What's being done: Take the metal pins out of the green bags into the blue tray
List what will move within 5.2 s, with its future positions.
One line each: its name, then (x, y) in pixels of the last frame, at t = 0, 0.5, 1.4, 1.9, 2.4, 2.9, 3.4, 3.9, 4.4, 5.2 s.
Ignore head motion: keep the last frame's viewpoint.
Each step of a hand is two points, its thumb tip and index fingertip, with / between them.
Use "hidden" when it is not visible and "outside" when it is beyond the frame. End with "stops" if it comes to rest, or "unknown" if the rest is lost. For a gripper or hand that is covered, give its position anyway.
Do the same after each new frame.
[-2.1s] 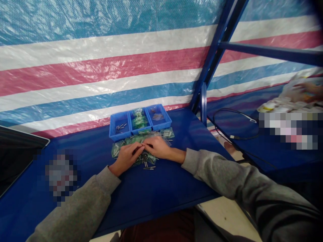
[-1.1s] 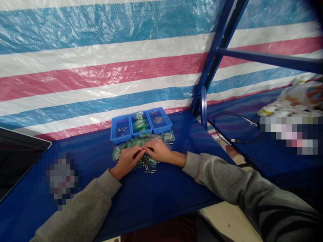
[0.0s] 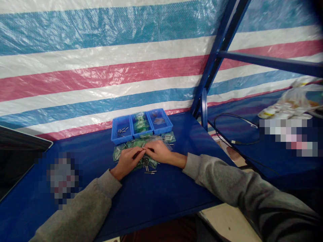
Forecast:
metal pin: (144, 149) (137, 144) (135, 142) hidden hidden hidden hidden hidden hidden hidden
metal pin: hidden hidden hidden hidden hidden (146, 146) (147, 141) (142, 144) (140, 144) (139, 143)
left hand: (144, 154)/(144, 153) (137, 147)/(138, 147) (131, 144)/(133, 143) (130, 139)/(130, 139) (135, 143)/(135, 143) (137, 148)/(138, 145) (141, 151)/(142, 146) (138, 148)/(139, 147) stops
right hand: (144, 150)/(149, 154) (144, 149)/(150, 154) (147, 145)/(148, 151) (146, 147)/(146, 147) (147, 158)/(148, 154) (149, 148)/(149, 147) (152, 139)/(150, 140) (147, 145)/(146, 145) stops

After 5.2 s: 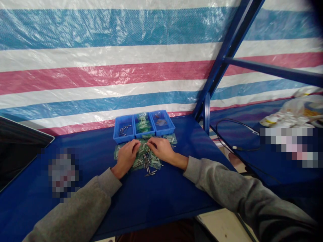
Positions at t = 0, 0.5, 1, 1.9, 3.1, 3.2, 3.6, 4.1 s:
metal pin: (141, 143) (141, 143) (140, 143) (140, 143) (139, 143) (138, 143) (126, 127) hidden
left hand: (140, 145)/(141, 145) (141, 147)/(141, 145) (141, 146)/(140, 145) (140, 146)/(140, 145) (137, 148)/(140, 145) (136, 147)/(139, 145) (124, 128)/(124, 122) (127, 166)/(118, 168)

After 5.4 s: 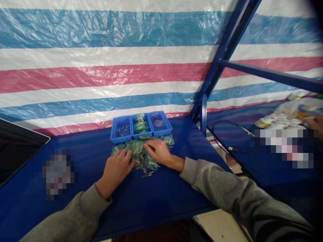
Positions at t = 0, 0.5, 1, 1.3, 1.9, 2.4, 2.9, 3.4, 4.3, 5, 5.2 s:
left hand: (134, 158)/(131, 157) (132, 147)/(131, 148) (136, 144)/(137, 143) (135, 144)/(134, 139) (135, 146)/(135, 144) (134, 145)/(135, 143) (135, 148)/(137, 143) (135, 146)/(135, 145) (137, 149)/(139, 145) stops
right hand: (146, 146)/(146, 150) (148, 143)/(145, 142) (146, 145)/(145, 146) (149, 141)/(148, 143) (145, 144)/(145, 145) (152, 141)/(147, 133) (146, 145)/(144, 144) (147, 144)/(146, 148) (148, 144)/(145, 144) (145, 148)/(144, 145) (145, 148)/(144, 147)

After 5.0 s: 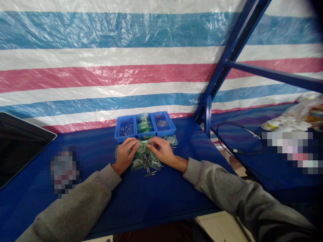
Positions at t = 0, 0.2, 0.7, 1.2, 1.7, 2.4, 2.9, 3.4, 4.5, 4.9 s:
left hand: (139, 146)/(141, 144) (140, 147)/(141, 145) (139, 147)/(140, 147) (135, 146)/(139, 142) (139, 145)/(139, 145) (141, 143)/(138, 149) (140, 143)/(140, 143) (137, 143)/(137, 135) (141, 144)/(137, 150) (139, 143)/(138, 149)
right hand: (149, 147)/(148, 144) (149, 147)/(148, 146) (152, 145)/(147, 139) (150, 147)/(146, 145) (151, 143)/(150, 147) (150, 141)/(152, 148) (149, 143)/(149, 144) (151, 141)/(150, 137) (151, 141)/(152, 148) (151, 141)/(151, 145)

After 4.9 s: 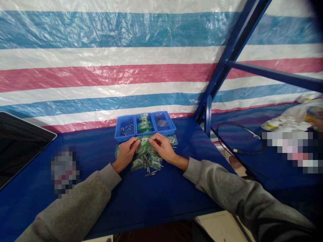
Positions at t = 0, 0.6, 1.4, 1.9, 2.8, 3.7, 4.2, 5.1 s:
small green plastic bag: (144, 141) (144, 142) (142, 142) (143, 143) (145, 126) stops
left hand: (140, 142)/(138, 149) (137, 142)/(138, 145) (136, 143)/(135, 137) (137, 144)/(139, 141) (133, 142)/(134, 136) (139, 169)/(135, 143) (144, 179)/(142, 149) (141, 171)/(132, 148)
right hand: (151, 141)/(151, 145) (153, 140)/(152, 138) (150, 147)/(144, 141) (150, 144)/(149, 146) (153, 134)/(149, 130) (160, 167)/(157, 142) (159, 173)/(156, 143) (154, 168)/(154, 142)

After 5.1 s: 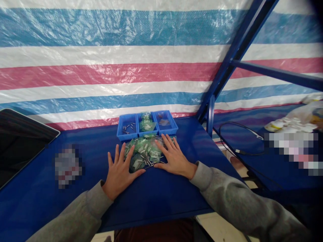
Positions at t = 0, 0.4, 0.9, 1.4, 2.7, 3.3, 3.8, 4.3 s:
left hand: (143, 169)/(134, 147) (145, 168)/(138, 146) (147, 168)/(142, 145) unknown

